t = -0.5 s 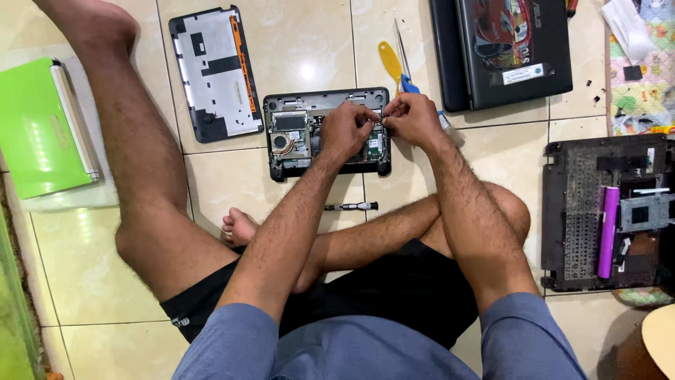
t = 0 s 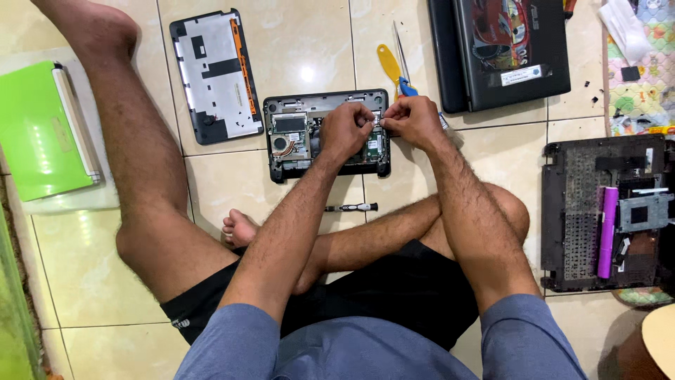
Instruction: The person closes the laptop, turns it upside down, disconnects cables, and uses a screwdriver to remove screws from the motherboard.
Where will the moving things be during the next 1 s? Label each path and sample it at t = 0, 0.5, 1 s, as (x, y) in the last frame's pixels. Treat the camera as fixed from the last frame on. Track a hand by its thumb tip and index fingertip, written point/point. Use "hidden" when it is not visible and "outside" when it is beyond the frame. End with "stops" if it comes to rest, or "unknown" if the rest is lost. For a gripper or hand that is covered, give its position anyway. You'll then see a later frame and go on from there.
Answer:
small laptop cable with white connector: (379, 120) (375, 123) (367, 131)
left hand: (371, 126)/(373, 120) (370, 126)/(372, 120) (360, 139)/(364, 130)

